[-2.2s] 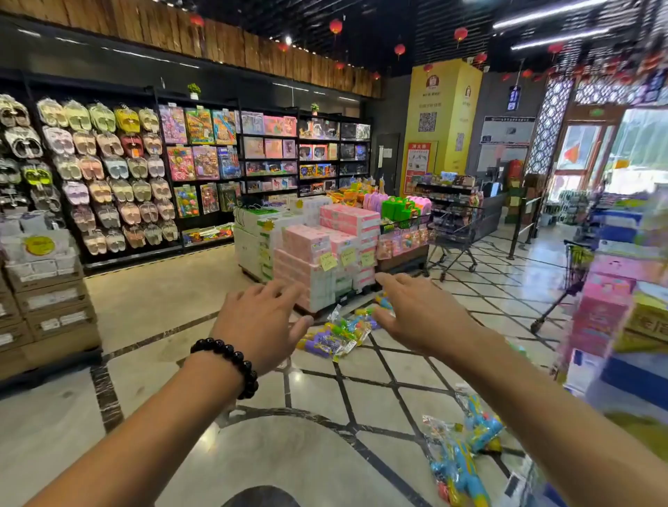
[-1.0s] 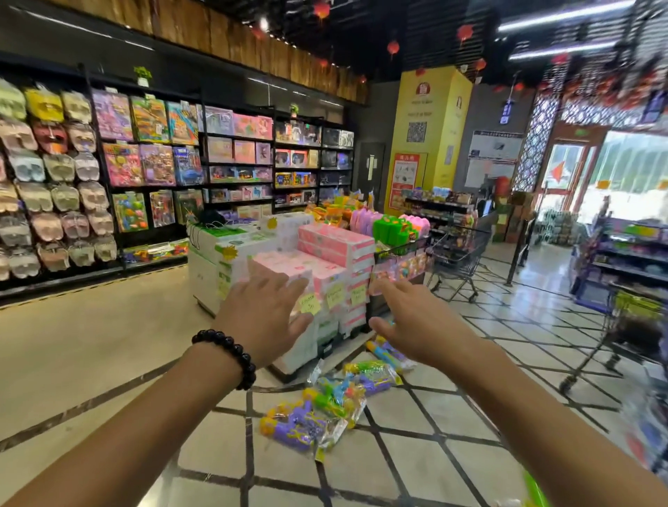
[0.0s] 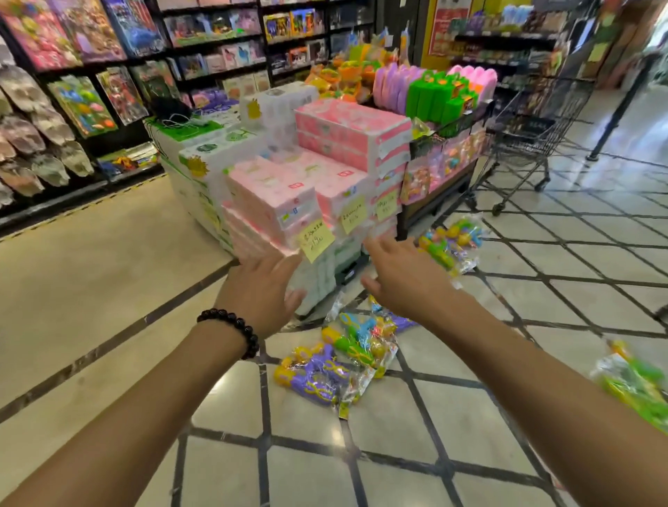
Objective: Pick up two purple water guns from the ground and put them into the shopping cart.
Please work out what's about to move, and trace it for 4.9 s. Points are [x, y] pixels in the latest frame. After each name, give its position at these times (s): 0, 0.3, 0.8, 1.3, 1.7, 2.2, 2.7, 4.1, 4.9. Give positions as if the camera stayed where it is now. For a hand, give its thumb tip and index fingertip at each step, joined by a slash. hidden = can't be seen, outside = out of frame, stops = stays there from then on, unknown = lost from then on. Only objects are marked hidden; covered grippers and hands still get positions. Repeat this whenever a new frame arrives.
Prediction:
purple and yellow water gun: [305, 386] [305, 386] [305, 386] [305, 386] [305, 386] [303, 383] [303, 385] [324, 156] [539, 79]
purple and yellow water gun: [324, 369] [324, 369] [324, 369] [324, 369] [324, 369] [321, 364] [321, 366] [378, 154] [645, 93]
left hand: [303, 290]/[298, 257] [306, 278]/[304, 258] [289, 292]/[287, 277] [296, 341]/[296, 323] [300, 373]/[295, 362] [319, 382]/[300, 377] [321, 384]/[300, 376] [337, 182]/[322, 147] [546, 111]/[541, 67]
right hand: [365, 277]/[369, 241] [348, 267]/[352, 242] [321, 281]/[322, 263] [324, 320]/[323, 305] [328, 357]/[327, 344] [337, 370]/[332, 359] [330, 378]/[324, 358] [371, 173]/[383, 141] [627, 120]/outside

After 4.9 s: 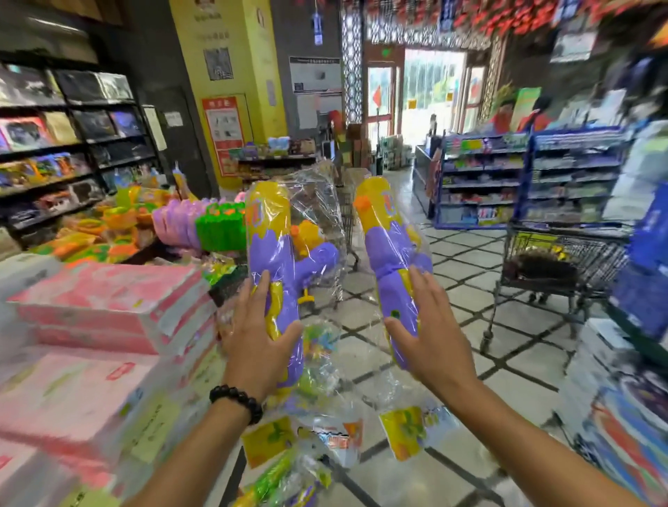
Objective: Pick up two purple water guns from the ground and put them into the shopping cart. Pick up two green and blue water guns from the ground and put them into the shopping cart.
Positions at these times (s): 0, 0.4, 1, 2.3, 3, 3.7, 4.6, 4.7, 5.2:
purple and yellow water gun: [276, 280] [323, 227] [332, 188] [322, 180] [312, 208] [313, 238] stops
purple and yellow water gun: [392, 272] [398, 228] [385, 190] [350, 175] [332, 198] [325, 234] [318, 245] [315, 238] [318, 240]
left hand: [302, 321]/[269, 269] [339, 253]/[321, 217] [342, 200]/[330, 180] [329, 184]/[322, 174] [321, 207]/[314, 202] [316, 234]/[312, 229] [309, 236]/[307, 234] [309, 228]/[306, 227] [309, 196]/[303, 191]
right hand: [392, 314]/[417, 264] [396, 257]/[413, 225] [384, 204]/[395, 185] [352, 178]/[355, 170] [333, 194]/[333, 188] [320, 227]/[324, 223] [315, 235]/[314, 234] [313, 226]/[310, 223] [311, 191]/[304, 185]

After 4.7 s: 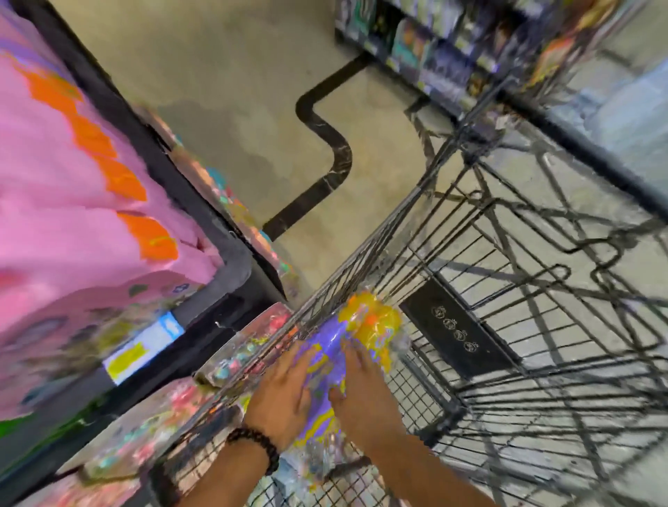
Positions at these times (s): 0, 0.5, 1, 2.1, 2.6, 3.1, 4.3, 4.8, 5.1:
purple and yellow water gun: [322, 347] [309, 383] stops
purple and yellow water gun: [339, 371] [338, 399] [338, 399] hidden hidden hidden hidden hidden hidden
left hand: [304, 390]/[313, 347] [296, 503]/[273, 405] unknown
right hand: [333, 384]/[343, 336] [373, 452]/[335, 334] unknown

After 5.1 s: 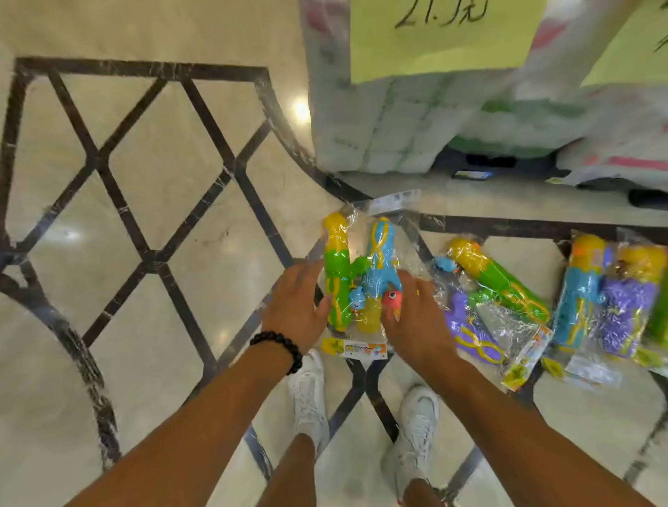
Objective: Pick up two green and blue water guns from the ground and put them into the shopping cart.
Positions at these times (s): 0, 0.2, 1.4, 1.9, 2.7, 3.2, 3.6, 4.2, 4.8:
green and yellow water gun: [337, 272] [337, 272] [309, 259] [286, 268] outside hidden hidden hidden hidden
blue and yellow water gun: [378, 274] [378, 274] [376, 270] [360, 283] outside hidden hidden hidden hidden
left hand: [326, 296]/[321, 258] [337, 310]/[327, 283] [323, 299]/[308, 273] [301, 313]/[284, 281] outside unknown
right hand: [385, 305]/[398, 274] [368, 324]/[380, 295] [357, 301]/[376, 277] [355, 311]/[368, 277] unknown

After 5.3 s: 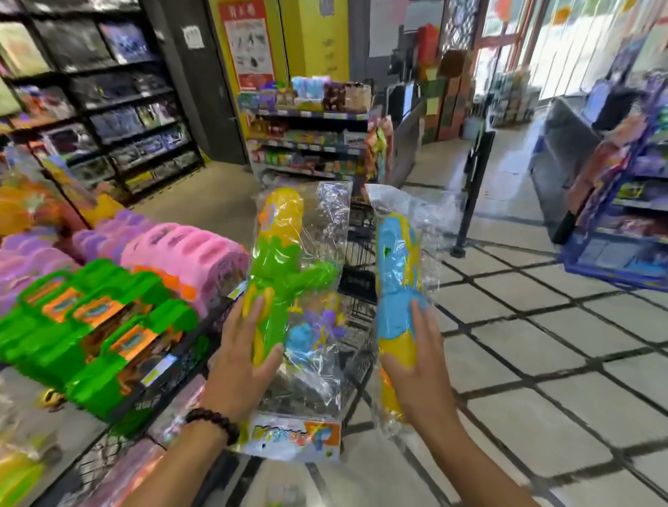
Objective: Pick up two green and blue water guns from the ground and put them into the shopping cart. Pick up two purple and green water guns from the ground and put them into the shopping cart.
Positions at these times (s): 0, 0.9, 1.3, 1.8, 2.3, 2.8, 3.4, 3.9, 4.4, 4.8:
green and yellow water gun: [274, 282] [309, 279] [322, 304] [338, 323] [344, 320] [337, 334] [337, 334] hidden hidden hidden
blue and yellow water gun: [397, 308] [341, 280] [356, 301] [359, 313] [360, 320] [348, 262] [348, 262] hidden hidden hidden
left hand: [281, 350]/[262, 296] [306, 297]/[303, 270] [322, 316]/[319, 293] [337, 343]/[335, 320] [338, 333]/[341, 319] [313, 276]/[312, 267] [237, 274]/[223, 268] [139, 482]/[117, 497] unknown
right hand: [389, 357]/[414, 303] [329, 288]/[349, 282] [344, 310]/[363, 305] [343, 329]/[361, 316] [344, 338]/[360, 323] [323, 278]/[323, 258] [272, 259]/[262, 253] [190, 390]/[175, 387] outside unknown

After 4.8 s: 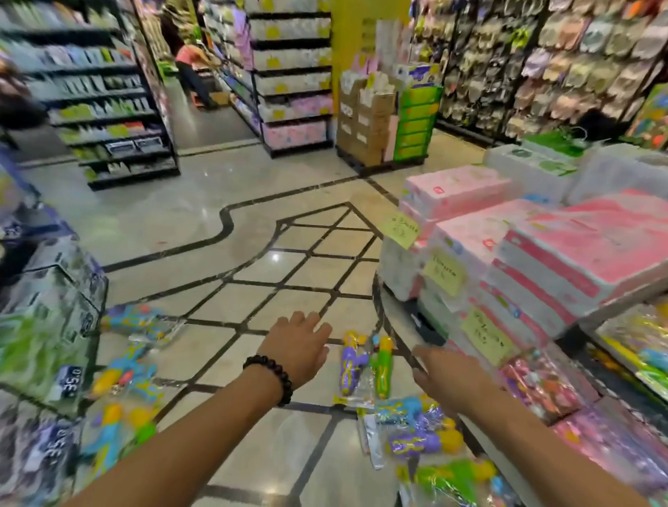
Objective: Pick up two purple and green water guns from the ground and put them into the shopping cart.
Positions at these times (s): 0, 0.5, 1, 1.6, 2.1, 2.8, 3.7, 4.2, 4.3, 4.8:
purple and yellow water gun: [351, 364] [351, 364] [351, 364] [351, 364] [351, 364] [350, 358] [351, 332] [397, 279] [411, 266] [491, 208]
green and yellow water gun: [383, 366] [383, 366] [383, 366] [383, 366] [383, 366] [384, 362] [382, 345] [433, 306] [450, 294] [548, 258]
left hand: [322, 353]/[319, 339] [302, 249]/[304, 242] [354, 233]/[360, 230] [350, 276]/[361, 275] [342, 336]/[351, 332] [356, 364]/[357, 347] [353, 328]/[357, 317] [394, 279]/[403, 265] [408, 267]/[418, 251] [482, 213]/[507, 191]
right hand: [413, 367]/[412, 355] [357, 261]/[359, 257] [390, 247]/[396, 246] [376, 289]/[383, 287] [364, 350]/[371, 347] [372, 369]/[383, 353] [369, 344]/[389, 339] [415, 304]/[440, 293] [429, 293]/[456, 281] [499, 252]/[550, 237]

